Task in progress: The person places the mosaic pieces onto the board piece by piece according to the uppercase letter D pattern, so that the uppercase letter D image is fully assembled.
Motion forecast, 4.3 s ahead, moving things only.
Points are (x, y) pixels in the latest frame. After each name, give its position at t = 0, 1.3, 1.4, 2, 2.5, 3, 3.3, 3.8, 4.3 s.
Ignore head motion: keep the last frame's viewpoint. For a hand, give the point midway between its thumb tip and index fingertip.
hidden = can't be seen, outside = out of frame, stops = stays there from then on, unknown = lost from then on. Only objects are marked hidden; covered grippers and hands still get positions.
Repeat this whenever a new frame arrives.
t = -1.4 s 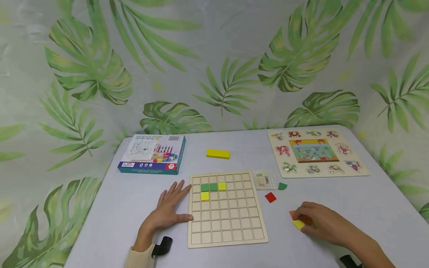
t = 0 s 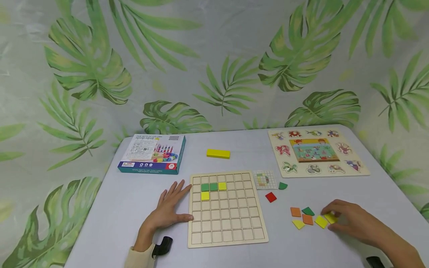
yellow square tile: (330, 217) (299, 201) (293, 201) (256, 196) (226, 196) (207, 197) (206, 201) (204, 203) (205, 205)
right hand: (325, 222) (297, 205) (291, 204) (257, 196) (227, 197) (209, 197) (207, 200) (206, 202) (208, 204)

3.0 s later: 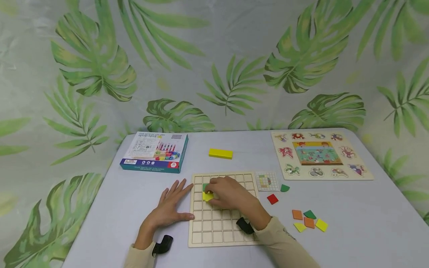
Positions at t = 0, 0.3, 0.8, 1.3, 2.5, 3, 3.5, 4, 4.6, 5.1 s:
right hand: (211, 197) (208, 200) (207, 202) (210, 204) (253, 208) (283, 217) (305, 221) (316, 224) (320, 226) (318, 223)

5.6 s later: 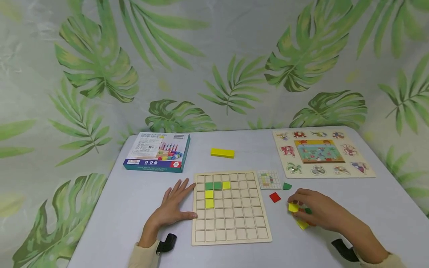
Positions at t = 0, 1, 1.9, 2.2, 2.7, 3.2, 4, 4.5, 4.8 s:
yellow square tile: (293, 208) (242, 203) (209, 211) stops
right hand: (291, 210) (243, 203) (211, 211) (212, 212) (213, 214) (213, 213) (254, 212) (288, 212) (293, 214)

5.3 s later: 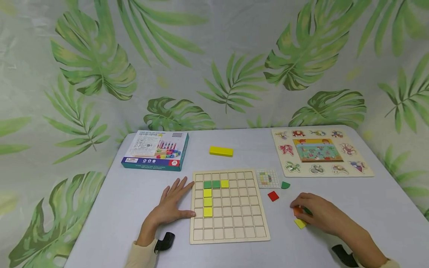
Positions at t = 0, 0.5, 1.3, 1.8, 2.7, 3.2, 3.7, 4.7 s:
orange square tile: (298, 211) (297, 211) (257, 206) (224, 212) (207, 222) stops
right hand: (294, 213) (294, 214) (257, 207) (224, 212) (207, 221) (207, 224) (208, 225) (231, 219)

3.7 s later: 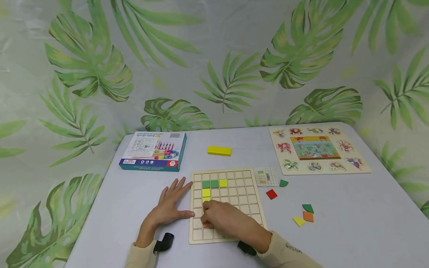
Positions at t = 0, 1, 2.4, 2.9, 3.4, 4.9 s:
orange square tile: (308, 217) (308, 217) hidden (308, 216) (307, 215) (253, 209)
right hand: (207, 225) (230, 218) (299, 213) (307, 217) (307, 218) (252, 209)

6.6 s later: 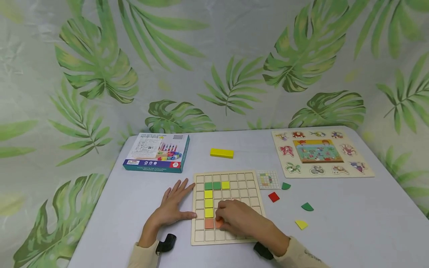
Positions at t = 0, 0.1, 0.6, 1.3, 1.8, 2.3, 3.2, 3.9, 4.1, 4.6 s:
yellow quarter-circle tile: (302, 224) (302, 224) (302, 224) (302, 224) (300, 222) (300, 221) (258, 211) (229, 215) (229, 218) (227, 222)
right hand: (221, 223) (221, 224) (234, 220) (287, 220) (299, 226) (299, 224) (259, 210) (231, 214) (230, 217) (229, 222)

